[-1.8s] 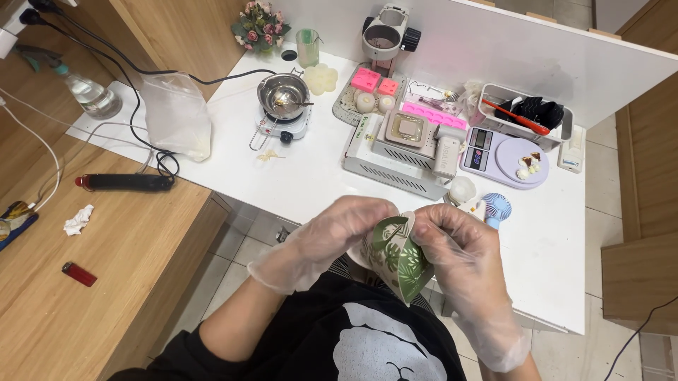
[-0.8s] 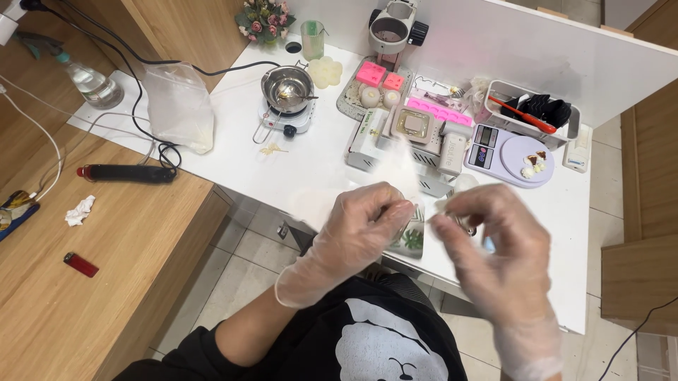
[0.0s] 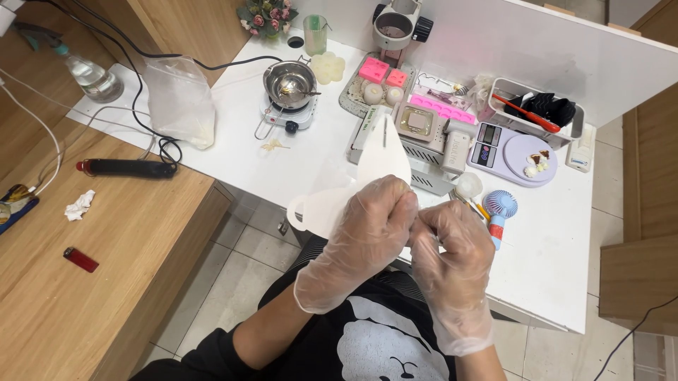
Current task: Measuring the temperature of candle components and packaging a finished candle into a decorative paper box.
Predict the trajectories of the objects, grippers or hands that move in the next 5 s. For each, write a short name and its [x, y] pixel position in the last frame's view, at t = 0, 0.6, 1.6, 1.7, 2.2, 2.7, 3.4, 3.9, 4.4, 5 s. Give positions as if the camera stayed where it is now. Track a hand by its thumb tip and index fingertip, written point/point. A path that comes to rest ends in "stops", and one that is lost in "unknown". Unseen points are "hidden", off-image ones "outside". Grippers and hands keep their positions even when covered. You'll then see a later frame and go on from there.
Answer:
green leaf-patterned paper gift box: [379, 190] [393, 185] [412, 192] [418, 191] [427, 214] [431, 252] [432, 228] [460, 194] [423, 196] [412, 195]
left hand: [413, 199]/[401, 214] [410, 206]/[404, 208] [417, 192]/[414, 192] [426, 202]/[419, 191] [390, 216]/[395, 214] [395, 241]/[402, 239] [394, 219]/[374, 143] [399, 213]/[414, 208] [392, 196]/[393, 189] [357, 168]/[378, 183]
right hand: [417, 225]/[416, 232] [411, 221]/[413, 230] [414, 210]/[418, 221] [416, 210]/[418, 221] [562, 213]/[507, 169] [450, 231]/[436, 171] [461, 216]/[515, 148] [486, 200]/[604, 192] [403, 237]/[476, 175] [403, 240]/[457, 183]

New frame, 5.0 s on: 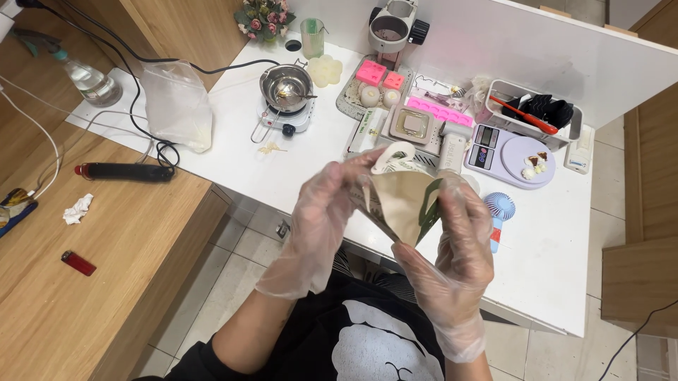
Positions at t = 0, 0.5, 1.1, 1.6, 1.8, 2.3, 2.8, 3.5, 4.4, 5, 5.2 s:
green leaf-patterned paper gift box: [403, 201] [385, 224] [392, 233] [389, 233] [388, 236] [409, 236] [401, 233] [381, 237] [379, 241] [381, 257] [386, 261]
left hand: [347, 175]/[369, 189] [380, 186]/[376, 163] [400, 193]/[404, 177] [398, 192]/[398, 171] [397, 192]/[401, 173] [404, 202]/[411, 183] [404, 222]/[414, 170] [393, 200]/[385, 169] [386, 202]/[390, 181] [388, 223]/[401, 209] [394, 226]/[405, 217]
right hand: [395, 246]/[447, 189] [399, 255]/[426, 188] [390, 219]/[405, 199] [405, 219]/[425, 220] [395, 219]/[419, 238] [425, 193]/[444, 216] [435, 184]/[443, 208] [390, 213]/[391, 199] [389, 223]/[405, 201] [419, 218]/[409, 209] [422, 220]/[417, 215]

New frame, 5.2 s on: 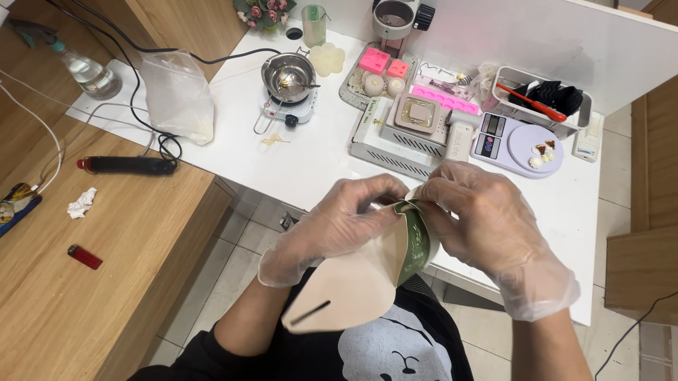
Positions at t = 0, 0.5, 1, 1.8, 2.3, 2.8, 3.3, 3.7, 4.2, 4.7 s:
green leaf-patterned paper gift box: [390, 252] [392, 255] [393, 256] [405, 258] [405, 260] [404, 256] [410, 260] [420, 241] [442, 197] [418, 200]
left hand: [399, 216]/[410, 207] [380, 255]/[389, 239] [397, 258]/[403, 231] [410, 254]/[402, 235] [420, 221]/[413, 218] [419, 215]/[410, 216] [415, 221]/[404, 226] [425, 196]/[411, 203] [388, 189]/[396, 184] [404, 179]/[406, 169]
right hand: [427, 210]/[422, 205] [435, 208]/[429, 205] [427, 213]/[423, 203] [435, 209]/[433, 204] [436, 212]/[439, 210] [435, 214]/[431, 209] [433, 212]/[433, 213] [460, 196]/[482, 159] [450, 199]/[473, 159] [405, 203]/[439, 166]

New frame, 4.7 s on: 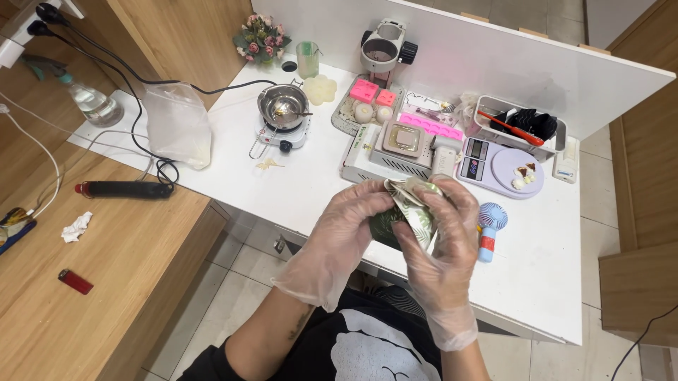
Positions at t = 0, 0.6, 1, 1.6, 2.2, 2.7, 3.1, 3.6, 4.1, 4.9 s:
green leaf-patterned paper gift box: [403, 216] [397, 209] [403, 204] [400, 205] [403, 225] [405, 242] [402, 254] [397, 253] [413, 253] [422, 239]
left hand: [390, 197]/[393, 188] [393, 190]/[395, 188] [399, 191]/[403, 189] [404, 197]/[404, 192] [416, 210]/[420, 191] [402, 203]/[410, 209] [397, 202]/[407, 216] [393, 208]/[401, 211] [398, 209]/[405, 225] [376, 309]/[393, 179]
right hand: [390, 219]/[420, 185] [375, 222]/[406, 189] [406, 193]/[408, 191] [422, 205]/[449, 175] [431, 202]/[428, 209] [438, 207]/[430, 213] [427, 220]/[423, 217] [418, 228]/[428, 222] [426, 211]/[432, 213] [462, 197]/[476, 183]

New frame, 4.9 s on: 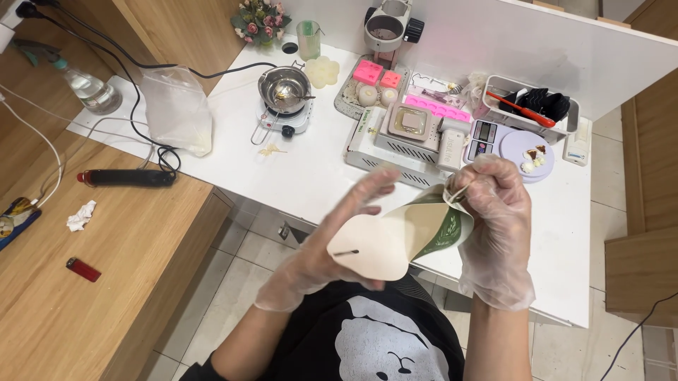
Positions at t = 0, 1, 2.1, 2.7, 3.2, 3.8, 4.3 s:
green leaf-patterned paper gift box: [424, 228] [346, 192] [374, 190] [390, 186] [382, 199] [392, 216] [383, 211]
left hand: [376, 300]/[393, 166] [322, 164]/[364, 159] [358, 160]/[366, 163] [398, 203]/[369, 154] [381, 189]/[370, 138] [388, 210]/[404, 180] [368, 211]/[386, 175]
right hand: [465, 183]/[480, 168] [376, 263]/[356, 229] [402, 203]/[416, 190] [417, 188]/[439, 152] [413, 182]/[416, 158] [423, 191]/[425, 170] [407, 191]/[408, 178]

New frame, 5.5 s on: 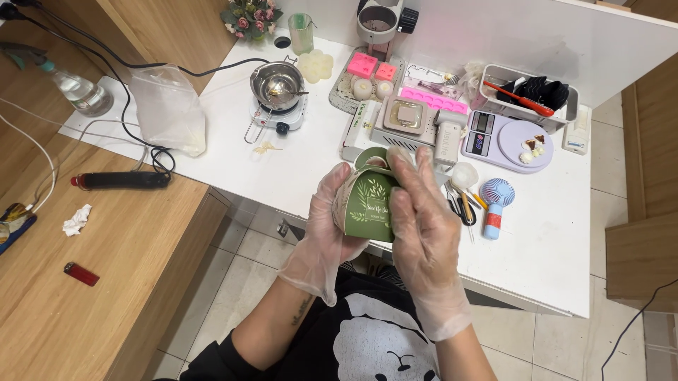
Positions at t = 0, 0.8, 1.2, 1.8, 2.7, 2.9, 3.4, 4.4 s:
green leaf-patterned paper gift box: [370, 201] [388, 224] [386, 204] [367, 209] [406, 187] [396, 188] [380, 199] [384, 217]
left hand: [345, 166]/[373, 161] [382, 225]/[402, 171] [353, 175]/[372, 145] [349, 168]/[378, 163] [383, 164]/[392, 157] [404, 195]/[389, 154] [393, 206]/[383, 155] [364, 186]/[388, 180]
right hand: [397, 198]/[392, 158] [432, 201]/[401, 180] [439, 179]/[422, 143] [384, 208]/[372, 173] [382, 192]/[427, 156] [375, 199]/[416, 158] [402, 200]/[399, 181] [411, 187]/[405, 203]

